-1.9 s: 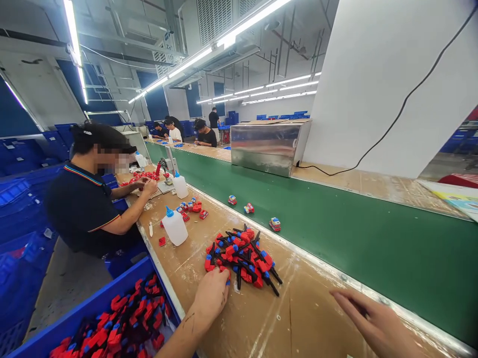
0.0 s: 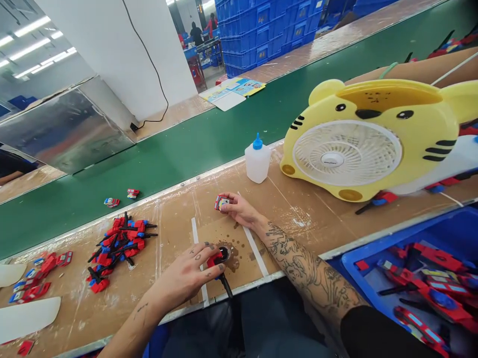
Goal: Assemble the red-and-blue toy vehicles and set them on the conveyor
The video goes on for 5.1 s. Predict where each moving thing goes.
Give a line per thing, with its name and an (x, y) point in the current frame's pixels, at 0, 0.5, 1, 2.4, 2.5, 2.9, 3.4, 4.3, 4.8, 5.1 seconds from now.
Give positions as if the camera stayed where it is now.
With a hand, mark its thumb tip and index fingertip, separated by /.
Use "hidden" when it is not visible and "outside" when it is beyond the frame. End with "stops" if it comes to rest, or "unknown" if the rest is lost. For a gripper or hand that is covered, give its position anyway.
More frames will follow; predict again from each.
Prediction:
red toy vehicle body: (223, 203) (220, 204) (219, 207) (206, 214) (206, 212) (202, 173) (217, 157) stops
red toy vehicle body: (133, 193) (133, 193) (133, 193) (133, 193) (133, 193) (133, 193) (187, 179) (237, 203) (236, 210) (235, 207)
red-and-blue toy part with black rod: (217, 262) (221, 262) (216, 259) (194, 207) (194, 205) (199, 159) (211, 156) stops
red-and-blue toy part with black rod: hidden hidden hidden hidden hidden hidden hidden (167, 256) (165, 254) (214, 265)
left hand: (206, 268)/(223, 267) (215, 265)/(231, 267) (207, 261)/(222, 257) (207, 209)/(192, 199) (207, 207)/(192, 196) (199, 157)/(195, 156) (198, 201)/(191, 188) (163, 272)/(177, 265) (162, 260)/(167, 252) (208, 270)/(226, 269)
right hand: (221, 209)/(221, 197) (221, 211)/(220, 196) (220, 216)/(215, 199) (201, 213)/(193, 204) (201, 212)/(193, 201) (205, 198)/(208, 186) (163, 179)/(162, 171) (212, 214)/(214, 196) (224, 219)/(222, 203) (228, 213)/(227, 198)

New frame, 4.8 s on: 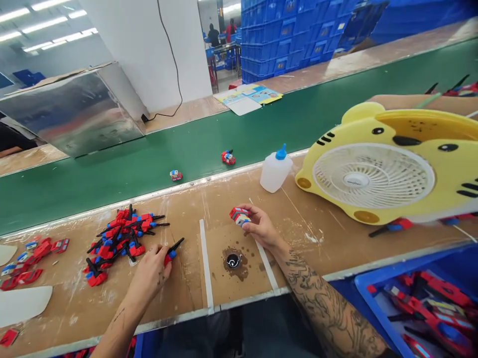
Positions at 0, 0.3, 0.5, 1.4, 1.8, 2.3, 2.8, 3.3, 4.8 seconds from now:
red toy vehicle body: (240, 216) (250, 211) (256, 210) (238, 226) (237, 220) (203, 179) (196, 171) (202, 169) (243, 154)
red toy vehicle body: (176, 175) (176, 175) (176, 175) (176, 175) (176, 175) (176, 175) (211, 163) (231, 190) (248, 213)
red-and-blue toy part with black rod: (171, 254) (235, 271) (246, 266) (223, 223) (226, 213) (195, 171) (194, 159) (199, 162) (239, 151)
left hand: (168, 260)/(173, 251) (222, 277)/(240, 278) (231, 273)/(246, 274) (220, 233)/(217, 218) (225, 227)/(219, 210) (209, 184)/(197, 172) (203, 166)/(199, 164) (213, 171)/(200, 159) (216, 273)/(231, 264)
right hand: (242, 226)/(238, 208) (247, 220)/(244, 204) (249, 220)/(246, 204) (232, 241)/(229, 218) (229, 233)/(227, 214) (214, 193)/(217, 175) (209, 168)/(211, 163) (233, 192)/(236, 185) (255, 207)/(245, 207)

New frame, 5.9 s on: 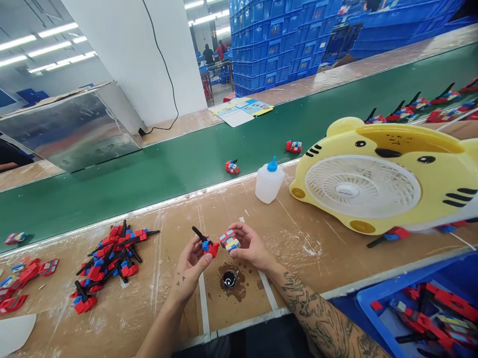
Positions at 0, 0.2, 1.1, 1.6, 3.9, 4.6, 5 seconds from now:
red toy vehicle body: (229, 241) (228, 243) (201, 193) (206, 178) hidden (248, 159) (248, 159)
red toy vehicle body: (16, 238) (16, 238) (16, 238) (16, 238) (17, 249) (203, 210) (250, 222)
red-and-blue toy part with black rod: (208, 246) (213, 243) (196, 188) (206, 174) hidden (245, 156) (245, 156)
red-and-blue toy part with black rod: hidden hidden hidden hidden hidden (160, 258) (184, 267)
left hand: (210, 253)/(207, 237) (216, 249)/(212, 234) (208, 195)/(200, 183) (209, 172)/(206, 172) unknown
right hand: (229, 256)/(230, 230) (226, 258)/(228, 232) (219, 220)/(223, 198) (223, 221)/(221, 206) (68, 230)/(55, 234) (211, 213)/(217, 201) (242, 218)/(242, 208)

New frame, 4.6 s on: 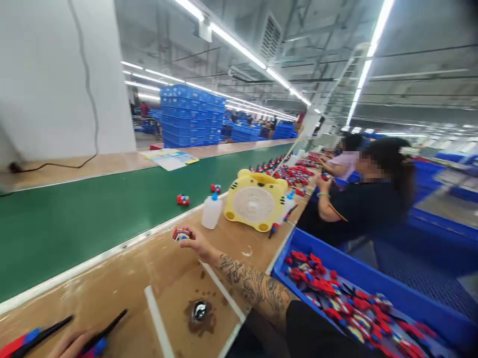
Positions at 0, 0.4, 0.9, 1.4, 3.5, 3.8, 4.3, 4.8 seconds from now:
red toy vehicle body: (181, 234) (219, 232) (221, 229) (218, 234) hidden (155, 212) (160, 211) (160, 211)
red-and-blue toy part with black rod: (97, 345) (150, 325) (213, 301) (212, 292) hidden (152, 208) (156, 209) (156, 209)
right hand: (176, 244)/(177, 233) (204, 240)/(199, 235) (202, 246)/(198, 237) (203, 258)/(195, 245) (179, 246)/(181, 231) (180, 246)/(179, 234) (181, 244)/(178, 240) (177, 247)/(178, 245)

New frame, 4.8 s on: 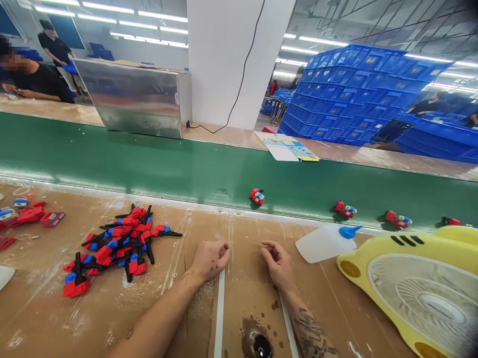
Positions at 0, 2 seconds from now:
right hand: (262, 247)/(261, 244) outside

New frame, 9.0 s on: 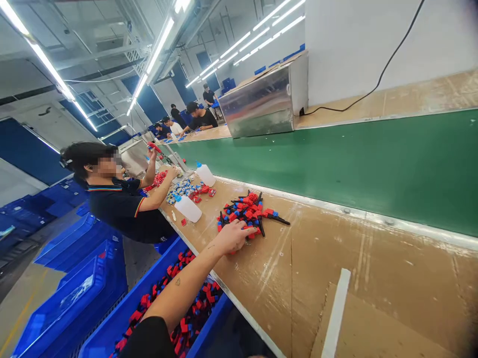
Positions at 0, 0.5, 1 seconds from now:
handful of red-and-blue toy parts: (247, 229) (244, 241) (240, 245)
left hand: (246, 237)/(257, 231) (247, 262)/(242, 236) (189, 300)/(180, 290)

